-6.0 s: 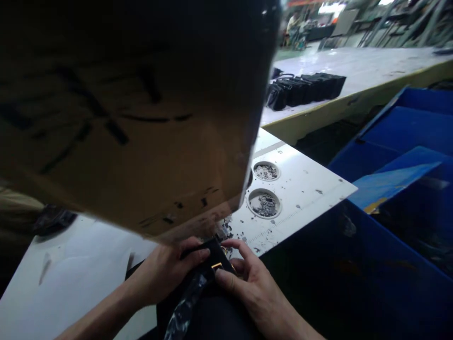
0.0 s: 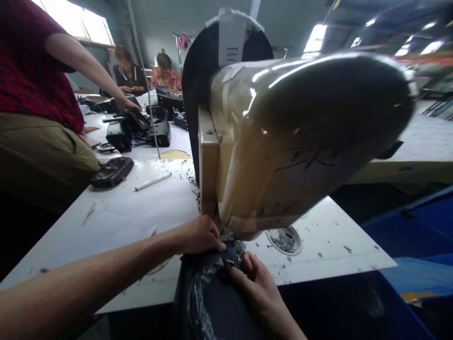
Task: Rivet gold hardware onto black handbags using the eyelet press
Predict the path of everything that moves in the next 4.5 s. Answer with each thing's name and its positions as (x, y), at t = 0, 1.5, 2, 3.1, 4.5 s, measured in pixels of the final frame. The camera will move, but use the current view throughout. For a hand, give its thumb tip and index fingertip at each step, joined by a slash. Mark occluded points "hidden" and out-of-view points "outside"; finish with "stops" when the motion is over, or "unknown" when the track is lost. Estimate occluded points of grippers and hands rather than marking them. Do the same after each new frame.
black handbag with gold hardware: (216, 297) outside outside outside outside
left hand: (224, 244)/(218, 247) outside outside outside outside
right hand: (231, 268)/(243, 272) outside outside outside/(315, 334) outside

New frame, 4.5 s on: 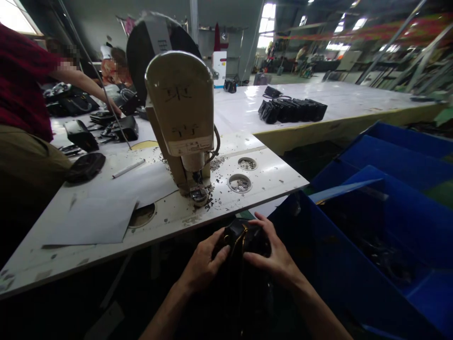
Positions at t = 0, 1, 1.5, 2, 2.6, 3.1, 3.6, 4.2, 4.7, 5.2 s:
black handbag with gold hardware: (243, 264) (229, 264) (221, 267) (228, 265) (234, 255) (268, 254) (227, 280) (203, 295) (218, 280) (221, 286)
left hand: (229, 248)/(232, 228) (224, 233)/(230, 225) (213, 230)/(220, 234) (212, 231)/(220, 227) (212, 229)/(218, 224) (234, 246)/(236, 232) (211, 261)/(226, 247) (192, 267)/(215, 251) (210, 247)/(217, 250) (220, 248)/(225, 249)
right hand: (246, 254)/(249, 224) (232, 250)/(246, 231) (243, 247)/(241, 228) (231, 231)/(221, 220) (251, 241)/(243, 207) (258, 263)/(295, 234) (270, 253)/(264, 234) (228, 273)/(216, 275) (224, 245)/(235, 264) (230, 282)/(220, 249)

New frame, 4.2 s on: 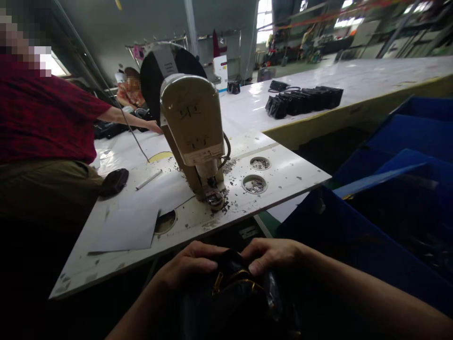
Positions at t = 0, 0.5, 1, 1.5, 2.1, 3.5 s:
black handbag with gold hardware: (230, 297) (244, 283) (247, 289) (251, 288) (244, 276) (211, 222)
left hand: (217, 270)/(237, 254) (231, 250)/(238, 253) (241, 251)/(246, 252) (238, 248)/(242, 248) (241, 256)/(231, 247) unknown
right hand: (253, 275)/(240, 278) (245, 248)/(259, 267) (256, 285)/(241, 252) (252, 261)/(246, 254) (241, 245)/(237, 247) (217, 198)/(226, 211)

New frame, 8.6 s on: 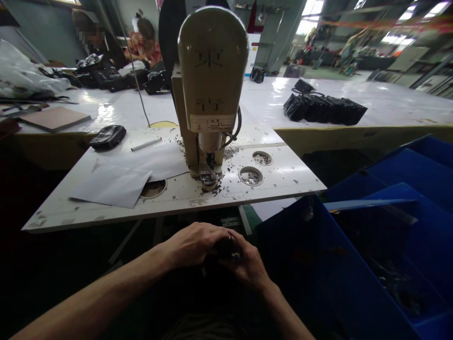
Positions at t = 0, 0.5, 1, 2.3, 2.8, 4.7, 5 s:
black handbag with gold hardware: (221, 272) (215, 256) (203, 222) (197, 199) (197, 199) (196, 195) (196, 195)
left hand: (217, 251)/(233, 240) (216, 231)/(217, 218) (206, 193)/(207, 191) (203, 174)/(199, 178) (203, 174)/(201, 177) unknown
right hand: (222, 261)/(226, 230) (224, 241)/(226, 215) (212, 201)/(211, 195) (206, 181)/(206, 189) (207, 179)/(207, 187) (207, 176)/(215, 186) (207, 174)/(215, 186)

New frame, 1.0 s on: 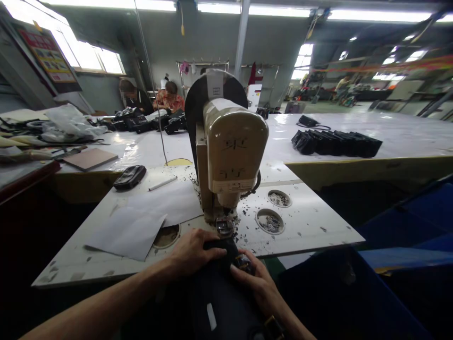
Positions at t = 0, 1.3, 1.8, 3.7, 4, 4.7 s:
black handbag with gold hardware: (223, 295) (214, 256) (214, 255) (213, 251) (213, 251) (209, 292)
left hand: (225, 252)/(226, 246) (220, 223)/(215, 226) (220, 223)/(217, 225) unknown
right hand: (233, 266)/(230, 253) (224, 234)/(223, 240) (225, 231)/(224, 237) (225, 227)/(233, 238) (225, 227)/(233, 238) (226, 275)/(243, 270)

